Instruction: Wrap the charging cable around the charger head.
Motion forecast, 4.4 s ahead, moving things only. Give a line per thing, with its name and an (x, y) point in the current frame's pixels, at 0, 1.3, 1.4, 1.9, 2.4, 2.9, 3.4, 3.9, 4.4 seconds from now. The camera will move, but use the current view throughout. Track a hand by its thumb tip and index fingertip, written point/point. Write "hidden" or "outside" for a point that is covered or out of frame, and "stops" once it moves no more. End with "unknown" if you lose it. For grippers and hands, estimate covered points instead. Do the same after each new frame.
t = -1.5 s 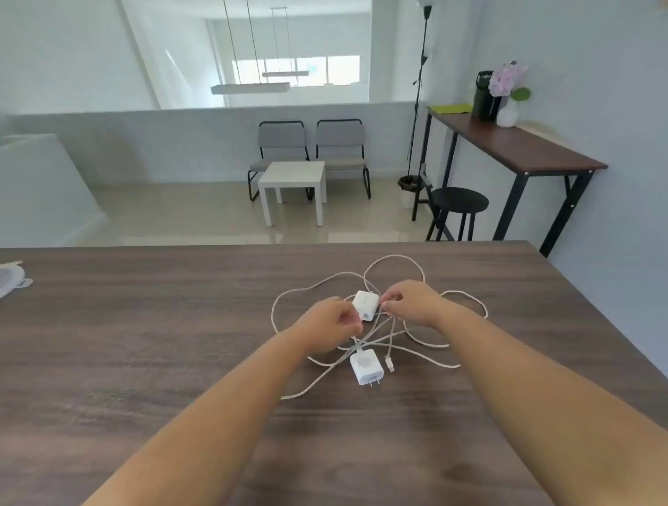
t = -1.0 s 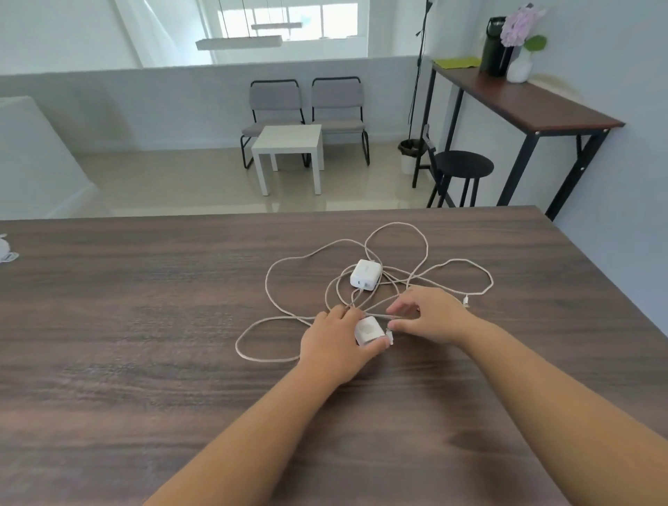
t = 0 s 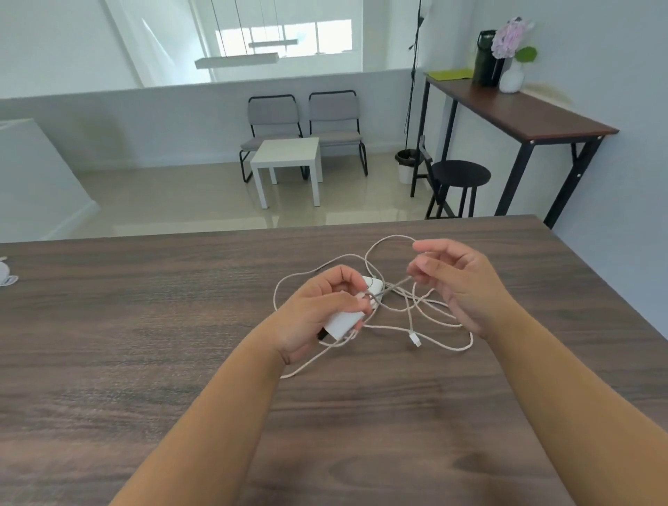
white charger head with cable: (345, 319) (328, 35) (359, 69) (368, 148) (377, 217) (368, 243) (343, 213) (347, 237) (319, 173)
left hand: (367, 311)/(365, 295) (337, 59)/outside (369, 85)/(331, 18) (375, 156)/(357, 103) (381, 231)/(374, 191) (366, 258)/(364, 215) (344, 226)/(326, 200) (356, 245)/(343, 215) (325, 188)/(339, 166)
right hand: (419, 265)/(414, 251) (412, 155)/(399, 129) (402, 148)/(389, 124) (380, 188)/(384, 196) (384, 216)/(396, 213) (395, 201)/(386, 201) (367, 260)/(354, 260) (381, 256)/(384, 269) (456, 202)/(464, 207)

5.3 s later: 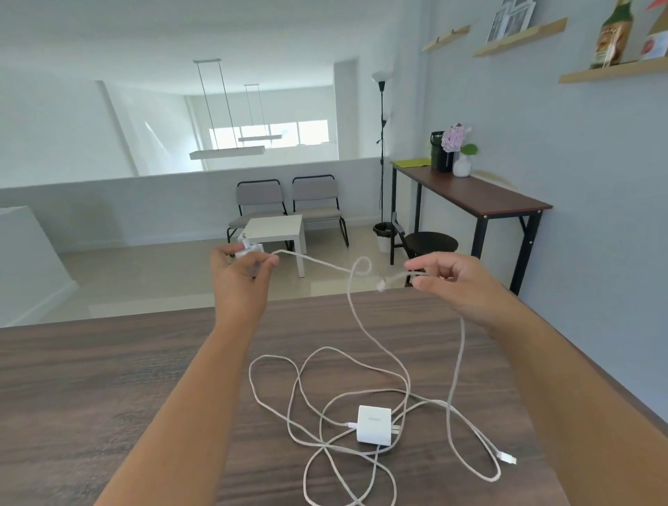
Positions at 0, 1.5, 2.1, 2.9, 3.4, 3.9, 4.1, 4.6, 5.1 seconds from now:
white charger head with cable: (252, 254) (251, 274) (319, 295) (341, 307) (346, 306) (330, 302) (334, 311) (351, 337) (348, 314)
left hand: (273, 258)/(274, 263) (274, 270)/(273, 271) (340, 304)/(342, 296) (344, 321)/(334, 279) (347, 321)/(341, 288) (333, 312)/(325, 287) (338, 319)/(330, 292) (350, 345)/(353, 308) (344, 328)/(343, 290)
right hand: (412, 278)/(403, 266) (414, 296)/(427, 319) (350, 289)/(343, 294) (351, 276)/(344, 277) (354, 312)/(340, 314) (350, 338)/(347, 348) (351, 333)/(351, 343) (354, 316)/(365, 312) (349, 309)/(339, 306)

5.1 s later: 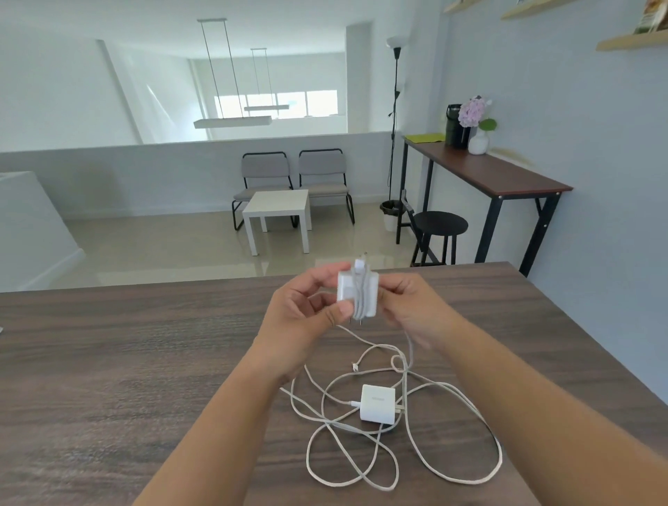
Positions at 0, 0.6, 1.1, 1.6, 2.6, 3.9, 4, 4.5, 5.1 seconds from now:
white charger head with cable: (358, 293) (327, 275) (346, 289) (360, 310) (313, 258) (323, 202) (324, 207) (317, 223) (342, 274)
larger white charger with cable: (378, 404) (378, 404) (378, 404) (378, 404) (357, 418) (417, 385) stops
left hand: (354, 308)/(355, 268) (329, 283)/(316, 261) (350, 302)/(336, 271) (349, 323)/(356, 283) (319, 268)/(302, 242) (327, 218)/(315, 178) (324, 223)/(313, 183) (320, 236)/(307, 203) (337, 288)/(344, 244)
right hand: (359, 287)/(348, 284) (350, 305)/(352, 318) (350, 273)/(355, 273) (361, 266)/(363, 262) (350, 298)/(334, 300) (325, 178)/(312, 190) (327, 202)/(309, 212) (342, 254)/(358, 274) (341, 244)/(344, 240)

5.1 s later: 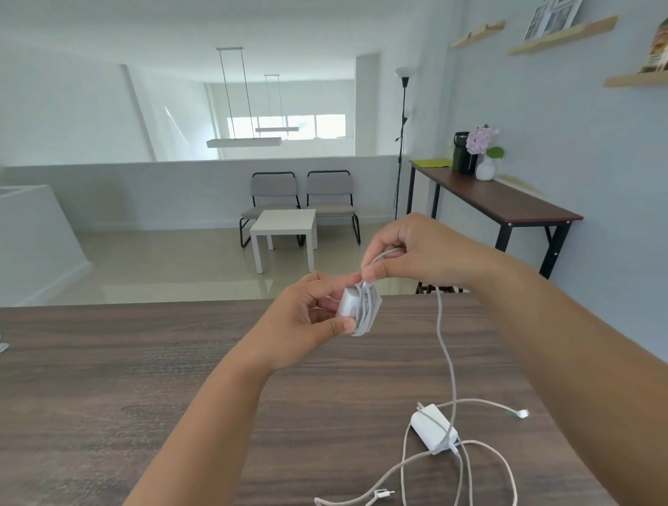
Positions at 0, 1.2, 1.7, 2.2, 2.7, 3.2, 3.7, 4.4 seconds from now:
white charger head with cable: (359, 308) (369, 315) (359, 301) (362, 308) (350, 305) (366, 332) (370, 327) (351, 306)
left hand: (353, 322)/(362, 276) (360, 326)/(363, 276) (354, 302)/(355, 281) (357, 304)/(372, 296) (356, 308)/(349, 287) (372, 345)/(369, 312) (369, 354)/(365, 306) (358, 321)/(344, 292)
right hand: (359, 278)/(362, 273) (368, 286)/(364, 294) (377, 319)/(372, 331) (370, 329)/(381, 343) (379, 342)/(380, 356) (394, 294)/(401, 299) (370, 296)/(371, 292) (363, 335)/(358, 340)

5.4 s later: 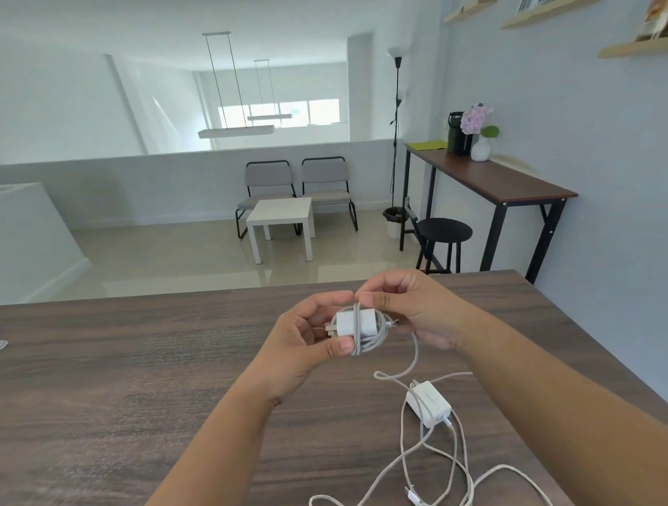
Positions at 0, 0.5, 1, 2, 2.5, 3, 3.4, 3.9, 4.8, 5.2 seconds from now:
white charger head with cable: (359, 326) (373, 336) (295, 274) (338, 272) (349, 261) (353, 281) (371, 307) (393, 342) (366, 309) (373, 319)
left hand: (360, 342)/(355, 296) (369, 354)/(370, 319) (300, 282)/(286, 263) (345, 286)/(332, 259) (350, 275)/(341, 246) (350, 292)/(347, 264) (374, 318)/(374, 280) (386, 355)/(386, 320) (362, 319)/(353, 299) (369, 324)/(366, 306)
right hand: (361, 304)/(357, 302) (367, 305)/(377, 312) (391, 335)/(373, 342) (406, 317)/(411, 259) (365, 280)/(350, 280) (378, 296)/(376, 305) (380, 288)/(401, 302) (381, 310)/(395, 325) (386, 330)/(381, 338) (386, 326)/(395, 333)

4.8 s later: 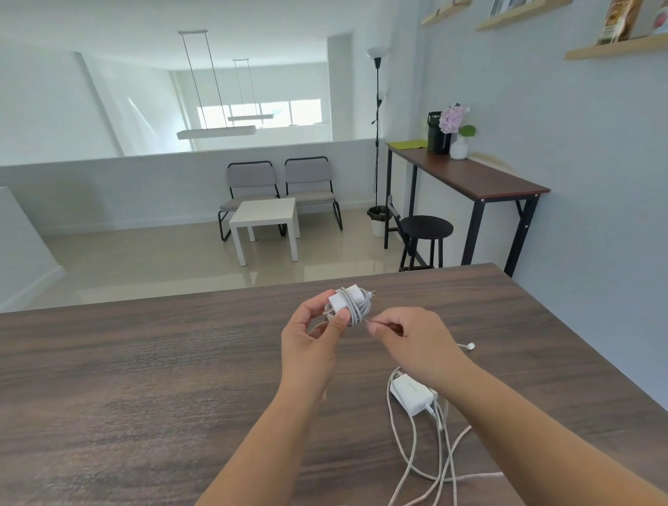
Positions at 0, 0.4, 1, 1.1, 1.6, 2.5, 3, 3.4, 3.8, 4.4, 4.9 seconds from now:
white charger head with cable: (350, 304) (357, 312) (359, 309) (364, 319) (369, 331) (353, 298) (350, 291) (351, 284) (353, 294) (357, 300) (359, 288)
left hand: (347, 313)/(337, 294) (353, 317)/(350, 300) (357, 318)/(349, 300) (365, 328)/(359, 304) (361, 339)/(363, 310) (340, 309)/(347, 289) (339, 301)/(342, 286) (339, 296)/(344, 282) (343, 305)/(343, 293) (347, 309)/(347, 295) (345, 296)/(346, 282)
right hand: (370, 323)/(365, 331) (370, 319)/(378, 326) (368, 321)/(375, 327) (373, 320)/(376, 324) (368, 317)/(369, 313) (371, 307)/(371, 317) (371, 305)/(365, 308) (360, 311)/(362, 288) (364, 318)/(362, 297) (367, 318)/(364, 298) (373, 311)/(374, 300)

